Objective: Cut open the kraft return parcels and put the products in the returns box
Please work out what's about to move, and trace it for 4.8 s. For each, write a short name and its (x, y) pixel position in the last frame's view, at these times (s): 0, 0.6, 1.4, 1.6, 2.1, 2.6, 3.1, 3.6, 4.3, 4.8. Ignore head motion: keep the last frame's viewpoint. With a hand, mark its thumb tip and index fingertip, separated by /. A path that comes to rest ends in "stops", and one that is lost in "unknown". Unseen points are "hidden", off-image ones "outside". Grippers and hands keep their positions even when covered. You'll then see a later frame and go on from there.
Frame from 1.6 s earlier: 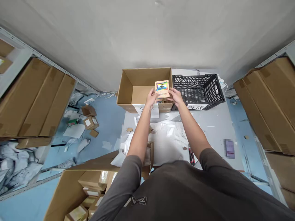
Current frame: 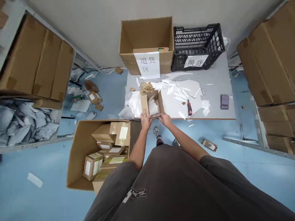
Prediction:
small open kraft box with paper lining: (153, 105) (239, 127) (229, 173) (229, 173) hidden hidden hidden hidden hidden hidden
taped kraft parcel: (100, 182) (100, 182) (100, 182) (100, 182) (100, 182) (100, 182) (108, 186) (111, 183) (101, 165) (152, 109)
left hand: (153, 120)/(153, 118) (227, 140)/(227, 139) (236, 143)/(243, 136) (213, 129)/(216, 121) (132, 147)/(124, 142) (105, 178)/(95, 180) (117, 179)/(105, 187) (128, 178)/(112, 181) (121, 167)/(102, 164) (158, 123)/(153, 109)
right hand: (160, 118)/(159, 116) (233, 146)/(233, 143) (256, 154)/(265, 150) (239, 132)/(246, 124) (148, 133)/(142, 124) (113, 170)/(97, 168) (125, 181)/(106, 182) (127, 178)/(110, 180) (124, 167)/(103, 161) (159, 125)/(153, 107)

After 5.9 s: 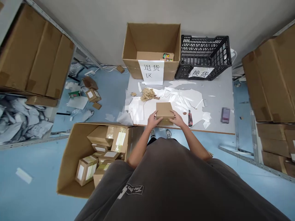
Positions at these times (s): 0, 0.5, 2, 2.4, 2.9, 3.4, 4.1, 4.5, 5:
taped kraft parcel: (164, 114) (163, 105) (165, 109) (163, 109) (164, 111) (166, 112) (166, 109) stops
left hand: (162, 118)/(158, 110) (159, 104)/(155, 99) (163, 114)/(161, 111) (162, 122)/(160, 111) (160, 105)/(158, 103) (165, 123)/(163, 113) (165, 113)/(160, 105) (165, 121)/(163, 112) (162, 108)/(158, 102)
right hand: (168, 119)/(169, 110) (167, 109)/(172, 101) (165, 124)/(165, 116) (170, 120)/(171, 111) (168, 105)/(169, 101) (171, 122)/(170, 111) (171, 111)/(172, 104) (172, 120)/(172, 111) (171, 105)/(171, 99)

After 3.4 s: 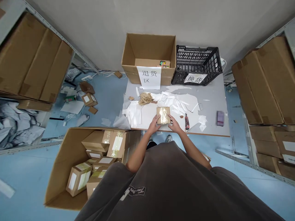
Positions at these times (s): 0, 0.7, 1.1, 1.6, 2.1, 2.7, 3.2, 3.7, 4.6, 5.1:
red and black utility knife: (187, 122) (187, 122) (187, 122) (187, 122) (187, 122) (187, 122) (188, 121) (180, 117) (164, 109) (173, 114)
left hand: (162, 126)/(160, 116) (162, 116)/(157, 108) (163, 124)/(161, 115) (159, 111)/(155, 106) (164, 125)/(160, 114) (162, 120)/(158, 109) (164, 124)/(158, 107) (169, 123)/(160, 109) (170, 123)/(163, 110) (170, 122)/(162, 109)
right hand: (168, 125)/(167, 115) (168, 114)/(170, 108) (170, 124)/(169, 114) (168, 109)/(168, 103) (168, 124)/(167, 113) (168, 115)/(169, 108) (186, 121)/(188, 118) unknown

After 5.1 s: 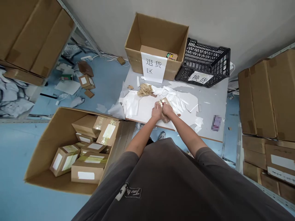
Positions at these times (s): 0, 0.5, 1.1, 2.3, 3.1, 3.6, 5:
taped kraft parcel: (165, 109) (165, 110) (167, 113) (165, 115) (165, 116) (165, 117) (158, 115)
red and black utility knife: (170, 111) (179, 118) (183, 118) hidden (185, 128) (182, 124) (169, 124)
left hand: (166, 119)/(161, 104) (165, 120)/(160, 104) (167, 121)/(160, 108) (167, 125)/(170, 117) (170, 118)/(170, 110) (169, 117)/(169, 111) (155, 122)/(160, 122)

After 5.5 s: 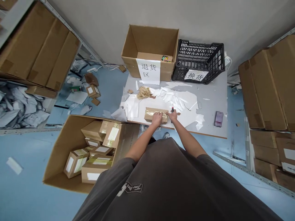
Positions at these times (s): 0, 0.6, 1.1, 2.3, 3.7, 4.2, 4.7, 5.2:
taped kraft parcel: (156, 115) (156, 116) (156, 115) (156, 115) (159, 113) (159, 112) stops
red and black utility knife: (172, 110) (172, 119) (175, 127) (176, 115) (172, 118) (170, 118) (168, 118) (159, 103)
left hand: (161, 121)/(162, 115) (160, 123)/(162, 113) (160, 123)/(161, 113) (161, 115)/(161, 112) (156, 116)/(155, 114) (157, 115)/(156, 114) (155, 113)/(150, 106) (160, 116)/(155, 105)
right hand: (166, 112)/(171, 111) (170, 118)/(172, 121) (167, 123)/(171, 125) (175, 118)/(177, 118) (168, 118)/(166, 113) unknown

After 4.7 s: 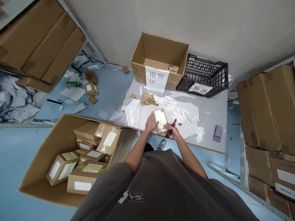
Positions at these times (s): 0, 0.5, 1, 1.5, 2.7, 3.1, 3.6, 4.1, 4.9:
red and black utility knife: (171, 129) (163, 112) (163, 115) (173, 138) (179, 125) (178, 133) (179, 135) (180, 138) (177, 129)
left hand: (158, 122)/(153, 114) (162, 125)/(158, 113) (162, 125)/(158, 114) (162, 126)/(159, 114) (164, 130)/(167, 124) (163, 130)/(167, 123) (164, 130)/(167, 120) (168, 129)/(169, 119) (168, 124)/(167, 117)
right hand: (168, 128)/(167, 124) (161, 112)/(162, 114) (163, 119)/(164, 118) (170, 134)/(169, 132) (175, 122)/(176, 124) (174, 129)/(174, 131) (174, 129)/(173, 131) (176, 131)/(175, 133) (175, 129)/(175, 129)

